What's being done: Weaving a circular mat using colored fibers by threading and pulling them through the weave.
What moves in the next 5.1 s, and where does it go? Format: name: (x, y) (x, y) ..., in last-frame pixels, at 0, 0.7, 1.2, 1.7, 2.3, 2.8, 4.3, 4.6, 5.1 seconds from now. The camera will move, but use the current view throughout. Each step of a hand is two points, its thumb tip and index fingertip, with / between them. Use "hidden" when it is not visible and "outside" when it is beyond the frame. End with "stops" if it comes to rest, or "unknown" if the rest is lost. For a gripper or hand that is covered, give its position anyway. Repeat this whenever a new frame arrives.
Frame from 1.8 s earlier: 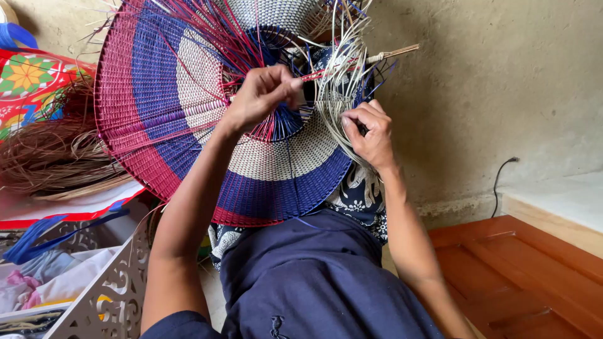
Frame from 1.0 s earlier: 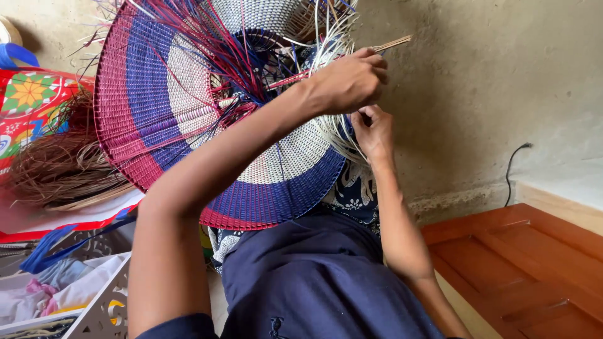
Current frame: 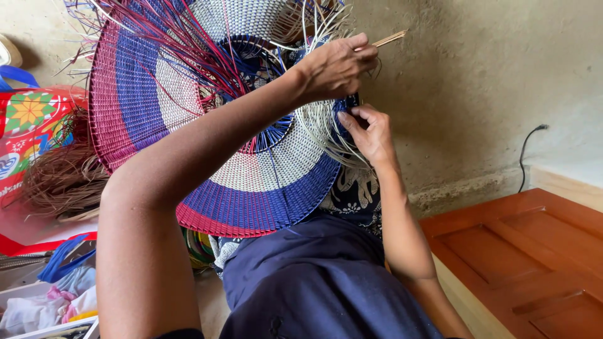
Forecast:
left hand: (343, 75)/(330, 75) (342, 52)/(329, 51) (335, 74)/(335, 77) (339, 61)/(330, 71) (327, 23)/(328, 31) unknown
right hand: (340, 116)/(346, 117) (344, 100)/(342, 96) (342, 104)/(340, 100) (342, 106)/(341, 98) (339, 112)/(339, 98) (341, 114)/(340, 96) (341, 109)/(352, 99) (343, 112)/(349, 101) (357, 92)/(360, 83)

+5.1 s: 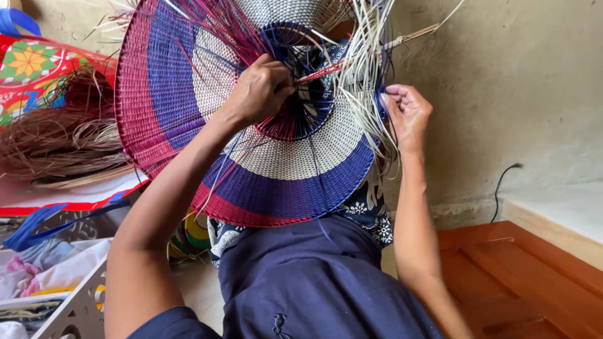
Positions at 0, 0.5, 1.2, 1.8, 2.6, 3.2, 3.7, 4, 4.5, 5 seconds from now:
red, blue and cream circular woven mat: (262, 96) (256, 97) (259, 94) (259, 94) (259, 96) (257, 101) (249, 102) (243, 104) (252, 100) (250, 103)
left hand: (289, 87)/(285, 90) (234, 54)/(238, 46) (326, 76)/(322, 76) (302, 66)/(290, 79) (298, 82)/(291, 85) (291, 91)/(292, 86) (293, 97)/(293, 89) (294, 93)/(297, 88) (289, 83)/(300, 79) (287, 89)/(289, 85)
right hand: (384, 98)/(387, 91) (382, 101)/(385, 91) (383, 100)/(385, 90) (383, 99)/(386, 89) (385, 98)/(387, 89) (332, 113)/(326, 100) (307, 102)/(301, 95) (304, 100)/(296, 103) (298, 112)/(298, 113) (311, 116)/(307, 109)

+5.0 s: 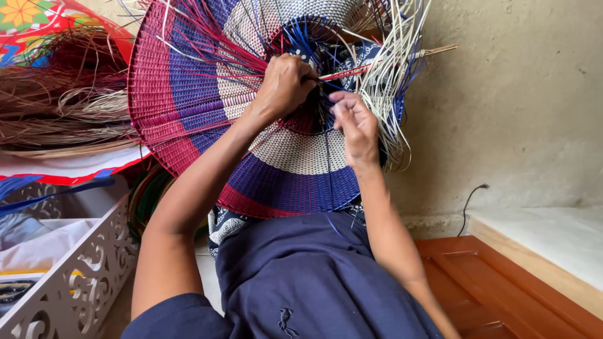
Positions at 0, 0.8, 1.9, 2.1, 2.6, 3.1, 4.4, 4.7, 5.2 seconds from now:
left hand: (310, 81)/(313, 78) (309, 87)/(313, 84) (317, 94)/(300, 84) (318, 81)/(302, 81) (322, 82)/(310, 75) (320, 81)/(309, 74) (315, 80)/(308, 84) (316, 66)/(302, 68) (313, 69)/(304, 73)
right hand: (335, 111)/(332, 103) (334, 127)/(334, 130) (363, 89)/(358, 84) (386, 79)/(375, 75) (335, 103)/(338, 80) (330, 98)/(335, 81) (328, 110)/(327, 87) (317, 107)/(312, 88) (333, 99)/(319, 85)

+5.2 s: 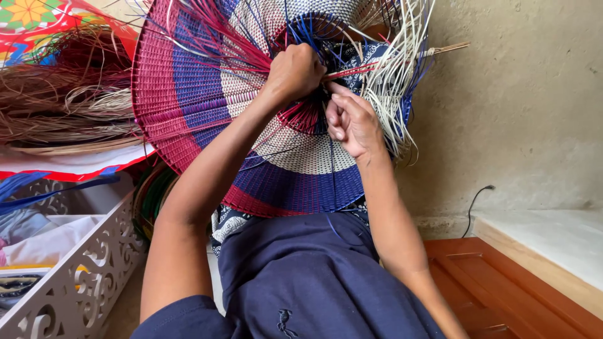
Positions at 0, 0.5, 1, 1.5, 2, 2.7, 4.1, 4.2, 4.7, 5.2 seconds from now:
red, blue and cream circular woven mat: (279, 86) (279, 83) (281, 83) (279, 83) (278, 85) (277, 85) (280, 83) (279, 83) (281, 85) (293, 66)
left hand: (317, 69)/(308, 72) (319, 66)/(310, 68) (321, 69)/(313, 68) (313, 66)/(306, 69) (306, 66)/(299, 70) (301, 61)/(296, 67) (313, 69)/(314, 67) (309, 69)/(311, 63) (317, 79)/(314, 71) (328, 53)/(320, 53)
right hand: (337, 98)/(324, 84) (341, 96)/(324, 81) (332, 93)/(330, 87) (348, 89)/(343, 84) (340, 86)/(339, 91) (341, 88)/(341, 81) (330, 78)/(327, 76) (338, 85)/(336, 85) (348, 112)/(345, 113) (413, 118)/(429, 93)

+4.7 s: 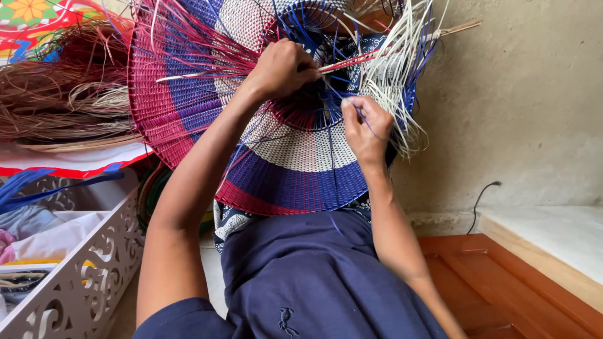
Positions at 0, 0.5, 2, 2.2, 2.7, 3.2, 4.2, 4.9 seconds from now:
red, blue and cream circular woven mat: (278, 82) (290, 62) (293, 62) (287, 57) (288, 53) (291, 54) (289, 57) (295, 64)
left hand: (315, 75)/(312, 67) (325, 48)/(316, 48) (345, 47)/(326, 64) (355, 55)/(346, 65) (356, 59)/(351, 67) (344, 43)/(343, 53) (340, 61)/(335, 51) (335, 62)/(333, 58)
right hand: (346, 108)/(343, 109) (412, 113)/(428, 87) (362, 68)/(364, 69) (372, 70)/(374, 77) (371, 73)/(376, 77) (374, 80)/(361, 50) (352, 84)/(353, 73) (339, 81)/(342, 83)

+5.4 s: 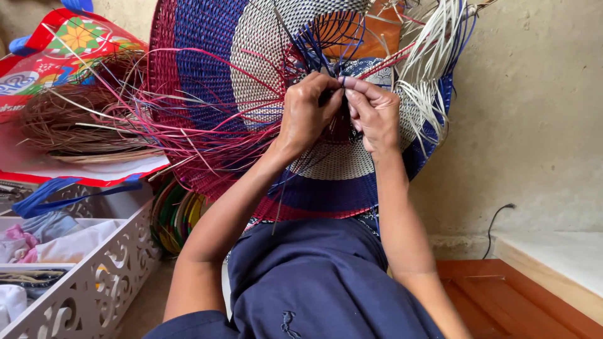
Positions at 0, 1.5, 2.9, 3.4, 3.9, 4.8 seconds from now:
red, blue and cream circular woven mat: (305, 87) (304, 92) (288, 95) (287, 95) (290, 93) (312, 86)
left hand: (339, 93)/(340, 88) (337, 99)/(333, 80) (361, 116)/(362, 109) (364, 118)/(365, 116) (369, 121)/(369, 117) (421, 95)/(409, 96)
right hand: (349, 91)/(344, 79) (371, 119)/(372, 124) (377, 112)/(375, 105) (377, 99)/(376, 103) (347, 146)/(346, 149) (408, 140)/(411, 153)

